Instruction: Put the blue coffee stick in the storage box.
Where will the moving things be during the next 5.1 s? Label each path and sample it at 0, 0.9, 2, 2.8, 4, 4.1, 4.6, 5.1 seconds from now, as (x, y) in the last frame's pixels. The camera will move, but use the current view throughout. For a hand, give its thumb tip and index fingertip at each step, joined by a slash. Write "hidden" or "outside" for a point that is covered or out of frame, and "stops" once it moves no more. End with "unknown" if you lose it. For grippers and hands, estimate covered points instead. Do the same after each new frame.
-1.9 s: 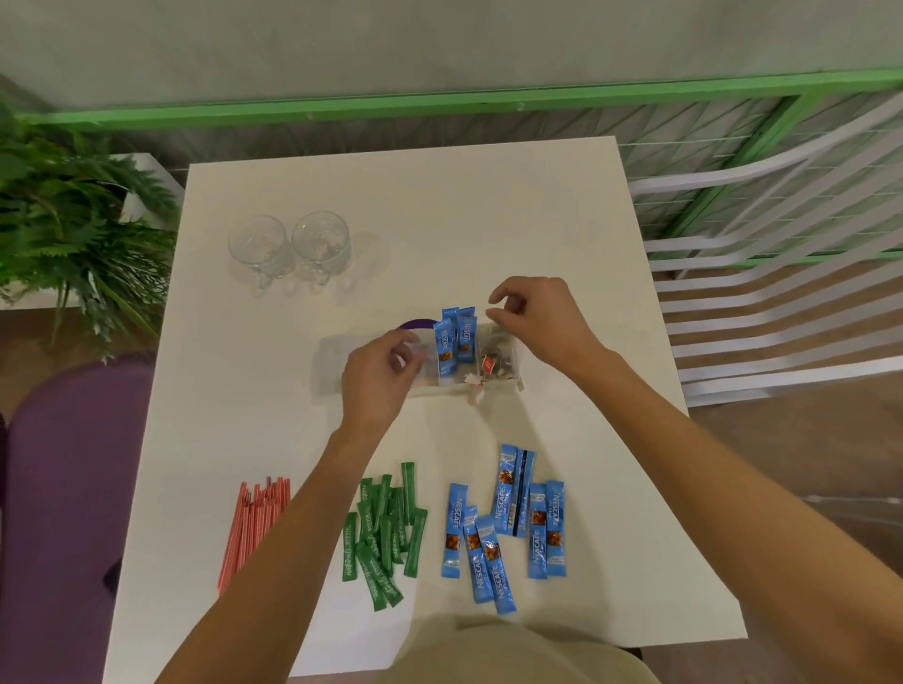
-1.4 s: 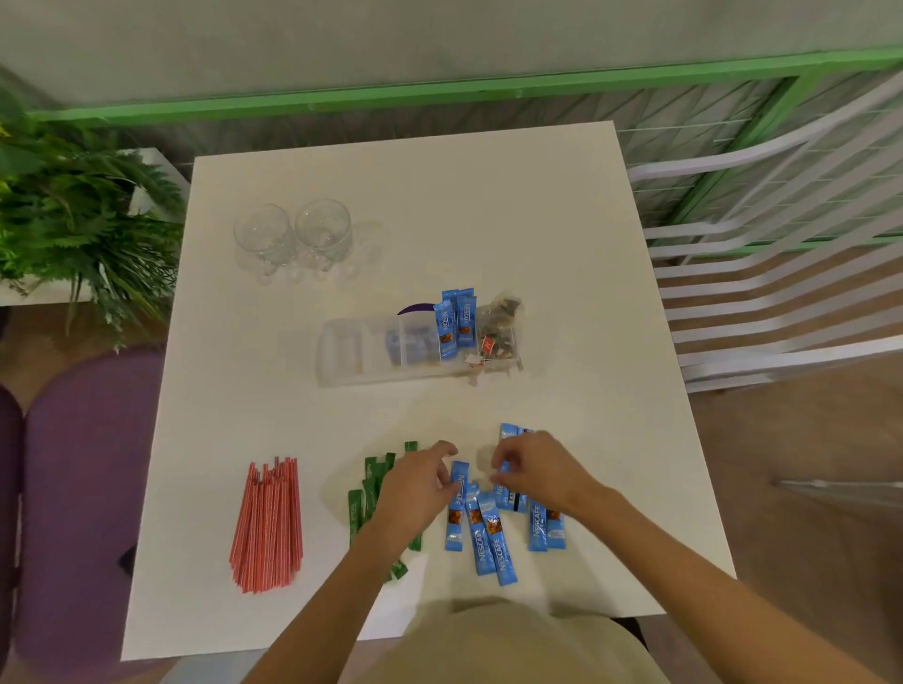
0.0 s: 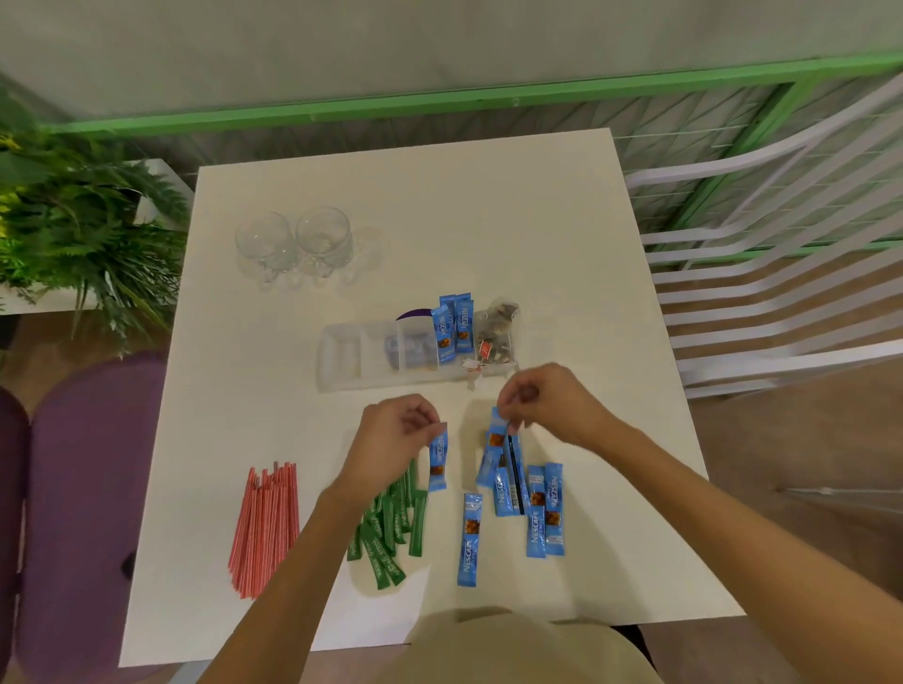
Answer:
blue coffee stick: (437, 456) (447, 332) (448, 352) (448, 352) hidden hidden hidden hidden
blue coffee stick: (492, 446) (465, 327) (463, 337) (463, 337) hidden hidden hidden hidden
blue coffee stick: (470, 539) (470, 539) (470, 539) (469, 542) (444, 390) (441, 363) (446, 342) (446, 345)
blue coffee stick: (504, 484) (504, 484) (504, 484) (500, 475) (476, 387) (472, 354) (468, 338) (468, 338)
left hand: (442, 428)/(438, 428) (438, 326)/(446, 315) (447, 445)/(452, 444) (474, 517)/(470, 495) (442, 374)/(442, 370) (434, 344)/(434, 339) (441, 336)/(439, 326) (440, 333)/(440, 322)
right hand: (505, 413)/(505, 413) (480, 310)/(471, 311) (497, 397)/(500, 406) (497, 457)/(498, 431) (486, 374)/(494, 363) (486, 343)/(493, 332) (471, 328)/(469, 319) (470, 324)/(469, 311)

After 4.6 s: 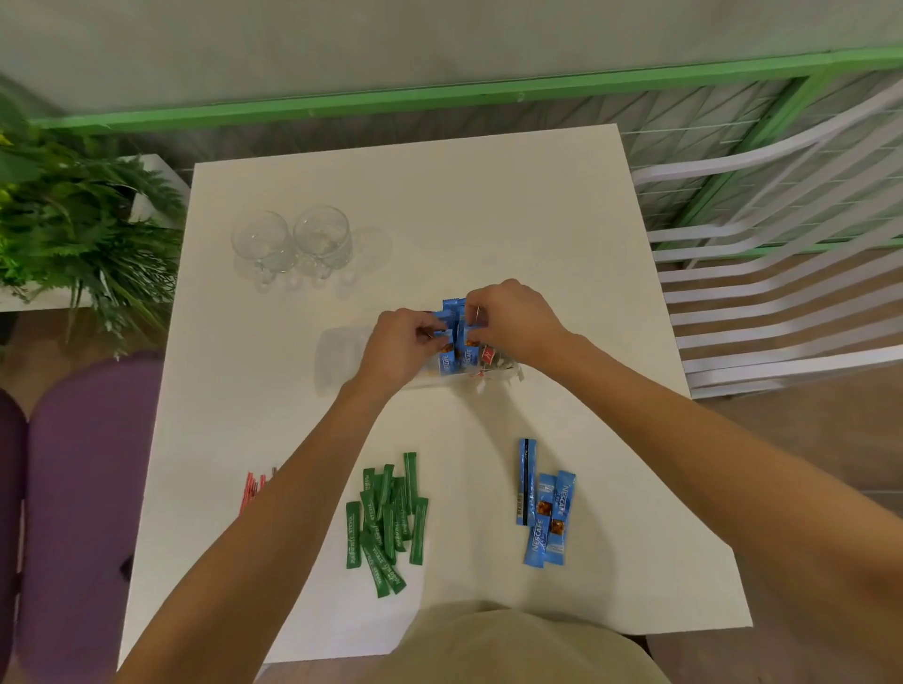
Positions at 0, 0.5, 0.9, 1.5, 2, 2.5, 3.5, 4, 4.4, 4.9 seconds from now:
blue coffee stick: (526, 481) (526, 481) (526, 481) (527, 484) (522, 481) (521, 491) (444, 343) (447, 352) stops
blue coffee stick: (560, 518) (560, 518) (560, 518) (559, 517) (563, 514) (552, 480) (466, 335) (466, 349) stops
left hand: (442, 341)/(441, 331) (442, 338)/(442, 327) (452, 372)/(457, 366) (526, 462)/(517, 445) (534, 471)/(518, 452) (523, 470)/(525, 470) (440, 330)/(438, 326) (449, 345)/(442, 342) (437, 352)/(441, 350) (513, 509)/(518, 499)
right hand: (473, 333)/(471, 324) (472, 329)/(471, 316) (509, 332)/(517, 347) (566, 485)/(573, 465) (572, 490)/(574, 486) (562, 462)/(563, 459) (480, 319)/(474, 316) (474, 339)/(470, 335) (512, 336)/(511, 334) (546, 498)/(558, 515)

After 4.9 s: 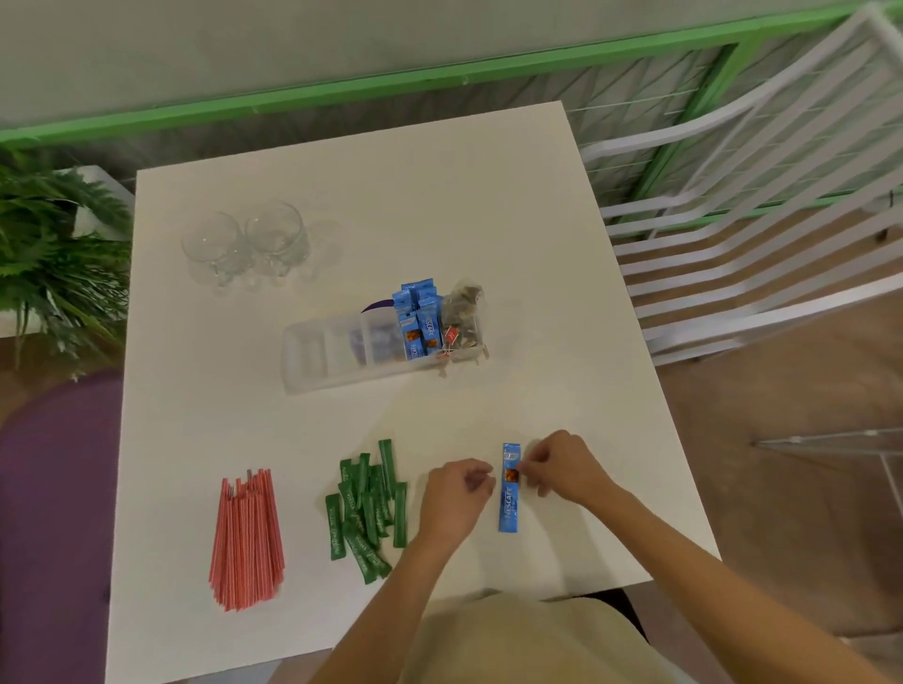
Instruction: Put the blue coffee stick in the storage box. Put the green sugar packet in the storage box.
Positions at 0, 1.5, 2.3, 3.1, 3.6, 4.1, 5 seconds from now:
blue coffee stick: (509, 487) (422, 322) (423, 337) hidden hidden hidden hidden
green sugar packet: hidden hidden hidden hidden hidden (376, 512) (369, 310)
left hand: (490, 482)/(494, 472) (419, 417)/(423, 416) (387, 468)/(395, 461) (406, 562)/(419, 581) (332, 507)/(331, 503) (339, 489)/(336, 498) (342, 308)/(340, 307)
right hand: (521, 467)/(534, 482) (427, 312)/(431, 308) (451, 318)/(444, 307) (472, 529)/(488, 553) (402, 516)/(404, 531) (362, 500)/(372, 500) (372, 289)/(361, 288)

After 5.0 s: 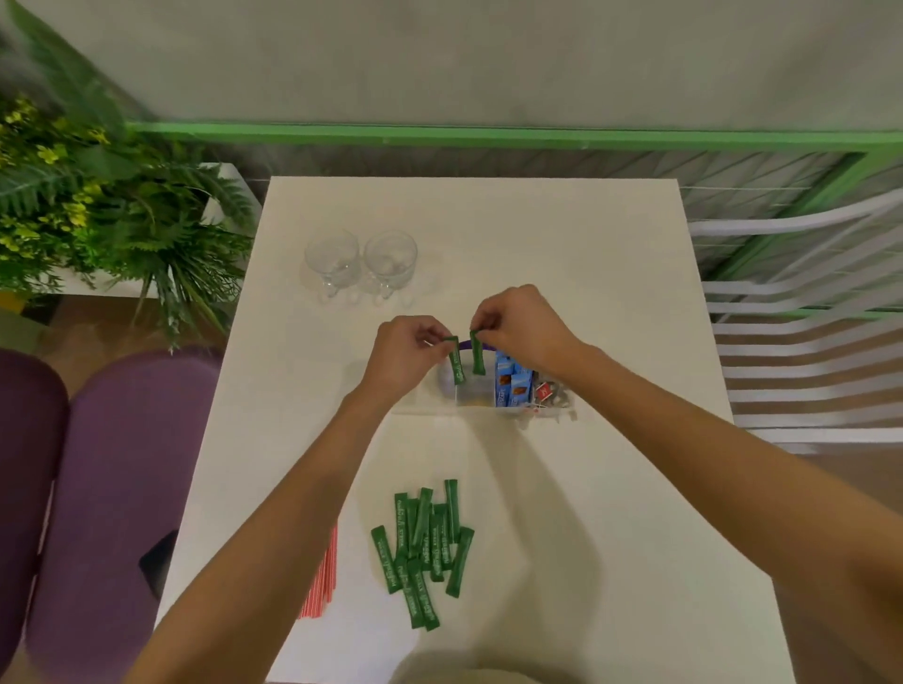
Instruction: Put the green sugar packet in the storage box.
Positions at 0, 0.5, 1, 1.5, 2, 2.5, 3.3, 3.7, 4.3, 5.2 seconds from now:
green sugar packet: (456, 361) (478, 356) (481, 365) hidden hidden hidden hidden hidden hidden hidden
green sugar packet: (420, 520) (420, 520) (420, 520) (420, 520) (420, 509) (416, 520) (470, 360) (465, 366) hidden hidden
green sugar packet: (460, 561) (460, 561) (460, 561) (460, 561) (469, 562) (500, 572) (498, 449) (489, 368) (468, 358) hidden
left hand: (452, 347)/(452, 346) (468, 353)/(473, 348) (473, 359)/(472, 344) (431, 469)/(430, 470) (433, 495)/(422, 492) (428, 500)/(428, 502) (464, 346)/(468, 347) (461, 353)/(463, 345) (495, 401)/(485, 393) (491, 365)/(489, 348)
right hand: (485, 335)/(475, 332) (493, 341)/(491, 346) (491, 335)/(490, 331) (474, 487)/(485, 498) (459, 536)/(475, 526) (482, 535)/(482, 536) (502, 439)/(498, 435) (503, 357)/(496, 355) (485, 341)/(469, 343) (504, 314)/(496, 318)

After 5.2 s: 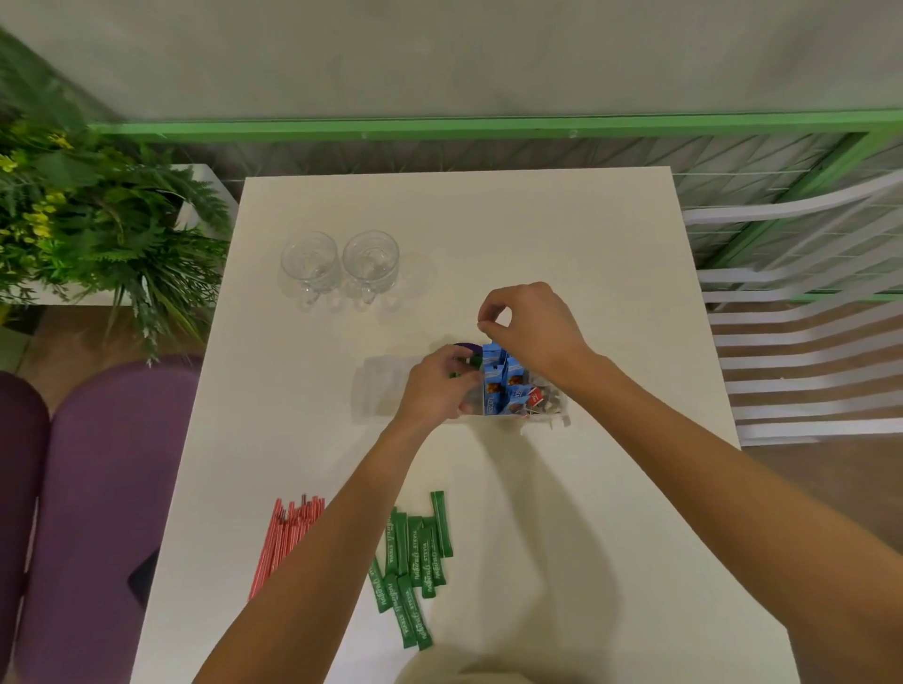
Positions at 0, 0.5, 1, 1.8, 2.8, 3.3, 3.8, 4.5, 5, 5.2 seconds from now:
green sugar packet: (442, 523) (442, 523) (441, 524) (464, 498) (451, 381) (460, 372) hidden hidden hidden hidden
green sugar packet: (391, 540) (391, 540) (389, 540) (393, 531) (388, 526) (409, 501) (441, 443) (467, 373) (461, 379) (462, 381)
green sugar packet: (402, 543) (402, 543) (402, 543) (402, 543) (402, 543) (402, 543) (402, 543) (402, 543) (379, 520) (380, 510)
left hand: (479, 372)/(476, 353) (408, 464)/(420, 450) (393, 535)/(392, 520) (403, 534)/(406, 521) (402, 504)/(398, 504) (415, 487)/(413, 485) (453, 429)/(452, 423) (387, 470)/(391, 458) (391, 517)/(390, 497) (387, 509)/(389, 495)
right hand: (490, 319)/(481, 324) (488, 442)/(486, 451) (428, 508)/(448, 488) (461, 498)/(459, 475) (456, 372)/(448, 374) (474, 346)/(459, 345) (457, 437)/(453, 432) (474, 362)/(468, 362) (477, 358)/(466, 358) (466, 356)/(463, 361)

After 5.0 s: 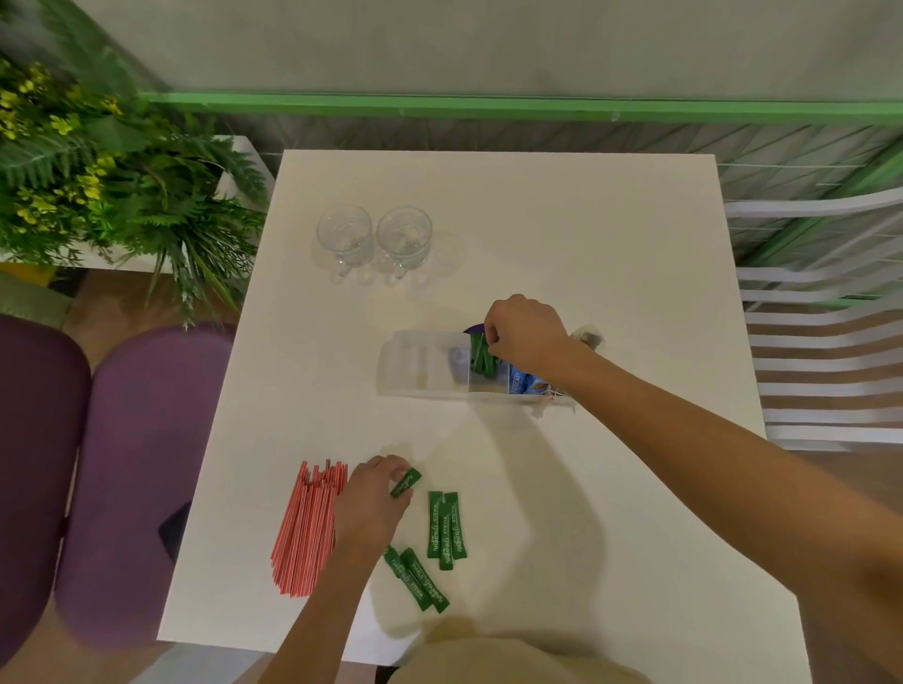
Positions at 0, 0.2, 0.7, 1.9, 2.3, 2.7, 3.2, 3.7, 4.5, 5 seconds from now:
green sugar packet: (402, 487) (403, 477) (455, 476) (496, 360) (491, 364) hidden hidden hidden hidden hidden
green sugar packet: (435, 525) (435, 525) (435, 525) (435, 525) (435, 525) (433, 529) (419, 522) (460, 420) (482, 361) (481, 359)
green sugar packet: (457, 525) (457, 525) (457, 525) (457, 525) (457, 525) (457, 525) (459, 525) (494, 432) (498, 360) (497, 360)
left hand: (411, 487)/(411, 468) (408, 479)/(410, 466) (447, 459)/(450, 437) (448, 510)/(443, 491) (437, 502)/(440, 486) (437, 511)/(433, 500) (427, 502)/(426, 496) (458, 413)/(460, 402) (477, 354)/(482, 347) (473, 357)/(474, 347)
right hand: (505, 337)/(494, 337) (495, 334)/(491, 339) (458, 449)/(451, 440) (513, 340)/(507, 347) (499, 347)/(497, 354) (459, 511)/(463, 479) (462, 511)/(468, 497) (497, 428)/(500, 425) (506, 352)/(499, 353) (513, 344)/(511, 350)

